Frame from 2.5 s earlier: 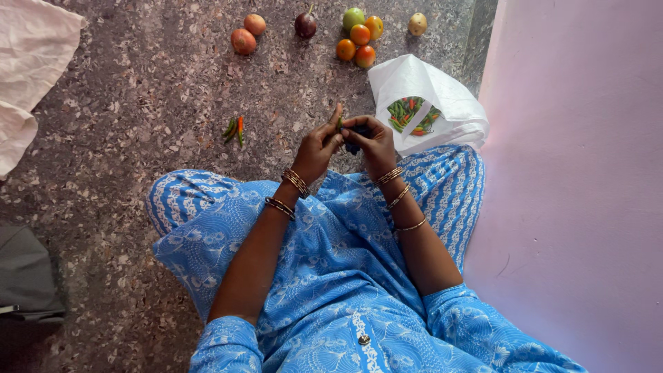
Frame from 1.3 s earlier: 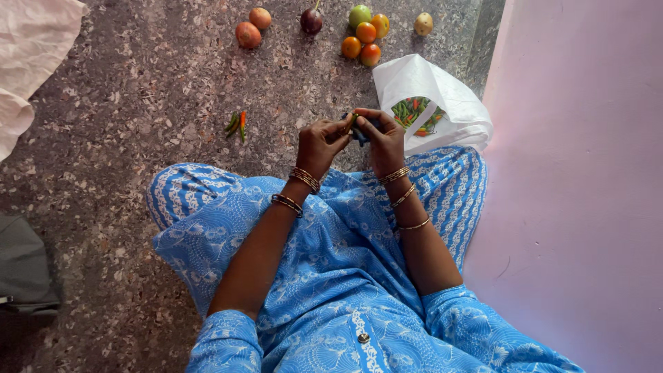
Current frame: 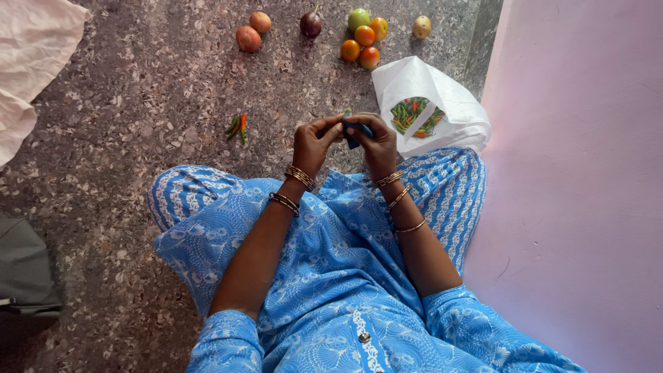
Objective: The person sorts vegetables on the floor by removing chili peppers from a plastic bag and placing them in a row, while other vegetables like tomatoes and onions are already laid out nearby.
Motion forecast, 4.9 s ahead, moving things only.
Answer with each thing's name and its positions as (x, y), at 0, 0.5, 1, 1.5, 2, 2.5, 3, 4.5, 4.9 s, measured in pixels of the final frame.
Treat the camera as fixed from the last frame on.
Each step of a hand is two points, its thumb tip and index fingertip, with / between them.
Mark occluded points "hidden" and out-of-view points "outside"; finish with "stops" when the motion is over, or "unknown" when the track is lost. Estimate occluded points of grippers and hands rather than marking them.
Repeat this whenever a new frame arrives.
small blue cloth: (355, 134) (354, 136) (354, 136) (355, 132) (356, 131) (360, 129) (355, 131) (356, 134) (385, 134)
green chili pepper: (346, 116) (343, 116) (344, 116) (341, 123) (346, 127) (351, 131) (345, 119) (329, 123) (293, 107)
left hand: (340, 126)/(341, 115) (341, 130)/(340, 116) (341, 131)/(342, 116) (341, 132)/(343, 113) (345, 138)/(344, 132) (349, 140)/(346, 131) (342, 133)/(341, 126) (328, 120)/(329, 115) (301, 113)/(292, 105)
right hand: (350, 130)/(350, 120) (348, 131)/(346, 120) (348, 128)/(347, 118) (349, 127)/(350, 112) (350, 126)/(351, 112) (360, 119)/(360, 112) (351, 126)/(353, 115) (349, 128)/(350, 122) (378, 112)/(375, 115)

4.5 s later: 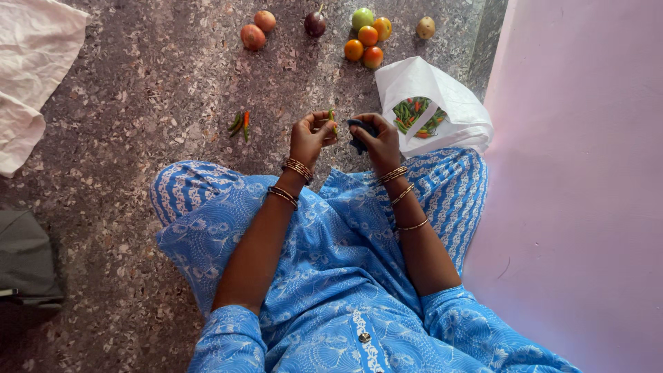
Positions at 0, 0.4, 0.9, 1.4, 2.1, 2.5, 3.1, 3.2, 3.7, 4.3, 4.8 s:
small blue cloth: (359, 134) (388, 134) (455, 126) hidden hidden hidden (424, 110) (424, 110) (424, 110) (382, 112) (362, 119)
green chili pepper: (333, 122) (298, 106) (266, 116) (239, 125) stops
small green chili pepper: hidden hidden hidden hidden hidden hidden (410, 109) (408, 107) (395, 109) (361, 115) (347, 107)
white bag of chilies: (431, 106) (431, 106) (431, 106) (433, 102) (431, 90) (429, 84) (430, 96) stops
left hand: (332, 120)/(333, 115) (305, 113)/(297, 105) (234, 113)/(228, 114) (359, 125)/(357, 125) (405, 132)/(412, 119) (404, 115)/(406, 103) (411, 104)/(408, 105) (407, 102)/(405, 103) (396, 107)/(397, 98) (355, 122)/(357, 115) (348, 121)/(348, 110)
right hand: (353, 127)/(354, 121) (382, 112)/(379, 115) (437, 123)/(439, 122) (416, 119)/(410, 115) (398, 113)/(402, 118) (402, 105)/(407, 109) (412, 113)/(415, 113) (413, 113)/(415, 112) (413, 115)/(418, 112) (370, 113)/(371, 102) (360, 122)/(354, 107)

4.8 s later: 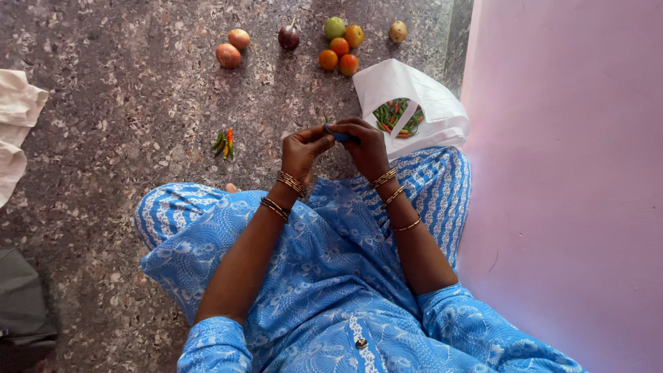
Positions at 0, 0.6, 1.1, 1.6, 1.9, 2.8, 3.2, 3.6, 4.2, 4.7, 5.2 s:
small blue cloth: (341, 136) (337, 138) (338, 139) (337, 138) (344, 134) (349, 130) (342, 134) (353, 129) (345, 133) (343, 132) (336, 136)
right hand: (340, 138)/(332, 125) (335, 136)/(330, 125) (337, 137)/(331, 125) (335, 136)/(331, 125) (341, 133)/(336, 120) (344, 130)/(342, 116) (338, 134)/(336, 123) (348, 128)/(345, 114) (340, 131)/(337, 119) (338, 131)/(335, 117) (331, 134)/(329, 122)

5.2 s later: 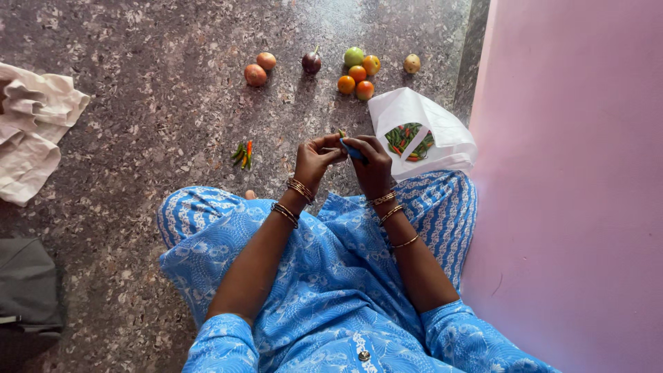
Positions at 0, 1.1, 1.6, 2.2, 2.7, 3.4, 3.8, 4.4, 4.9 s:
small green chili pepper: (341, 137) (346, 151) (340, 146) (338, 135) stops
left hand: (342, 148)/(343, 135) (341, 148)/(343, 139) (337, 138)/(336, 127) (336, 138)/(336, 128) (338, 141)/(338, 131) (335, 138)/(339, 132) (331, 136)/(336, 133) (342, 144)/(342, 138) (331, 136)/(336, 132)

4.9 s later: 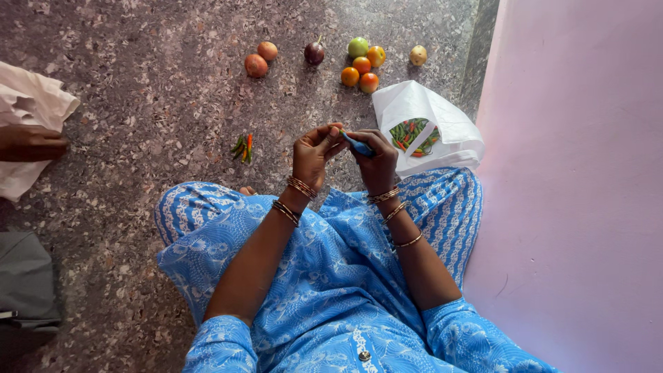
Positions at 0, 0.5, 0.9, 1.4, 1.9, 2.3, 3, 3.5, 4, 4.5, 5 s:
small blue cloth: (359, 146) (354, 147) (368, 140) (368, 141) (375, 141) (403, 143) (425, 131) hidden hidden hidden (421, 139)
small green chili pepper: (341, 133) (341, 131) (351, 141) (349, 148) (289, 132) (249, 121) (255, 140) (258, 151) stops
long yellow-green chili pepper: hidden hidden hidden hidden hidden hidden hidden hidden hidden (416, 119) (401, 134)
white bag of chilies: (426, 127) (426, 127) (426, 127) (426, 127) (426, 127) (426, 127) (421, 122) (428, 122) (430, 121) (432, 121) (421, 114)
left hand: (333, 131)/(339, 127) (336, 133)/(340, 125) (351, 149)/(353, 134) (351, 157)/(353, 139) (336, 146)/(338, 128) (254, 127)/(252, 112) (235, 129)/(228, 128) (410, 163)/(415, 160) (411, 165)/(411, 164) (401, 169)/(406, 168) (374, 158)/(375, 155)
right hand: (347, 144)/(351, 133) (346, 146)/(345, 133) (355, 134)/(357, 126) (355, 138)/(358, 133) (367, 136)/(367, 132) (391, 143)/(392, 140) (420, 133)/(421, 124) (415, 143)/(420, 136) (409, 119)/(410, 125) (407, 142)/(416, 137) (405, 141)/(407, 134)

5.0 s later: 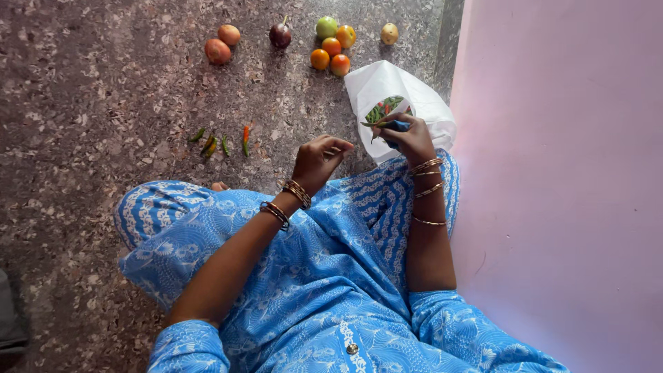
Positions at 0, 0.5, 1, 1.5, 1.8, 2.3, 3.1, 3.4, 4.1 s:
small blue cloth: (395, 130) (373, 137) (414, 118) (372, 128) (355, 137) (359, 131) (345, 133) (345, 132) (335, 140)
long yellow-green chili pepper: (374, 124) (349, 134) (362, 138) (352, 120) (335, 127) (336, 123) (335, 116) (332, 124) (325, 119)
left hand: (347, 152)/(349, 148) (346, 143)/(345, 128) (368, 141)/(365, 131) (347, 135)/(345, 123) (329, 130)/(330, 125) (332, 138)/(329, 118) (331, 134)/(333, 121) (330, 133)/(333, 126) (329, 135)/(325, 116)
right hand: (379, 132)/(380, 124) (357, 138)/(357, 130) (393, 117)/(397, 111) (357, 126)/(360, 119) (345, 134)/(342, 127) (347, 128)/(350, 118) (338, 132)/(338, 119) (339, 130)/(339, 114) (330, 136)/(328, 121)

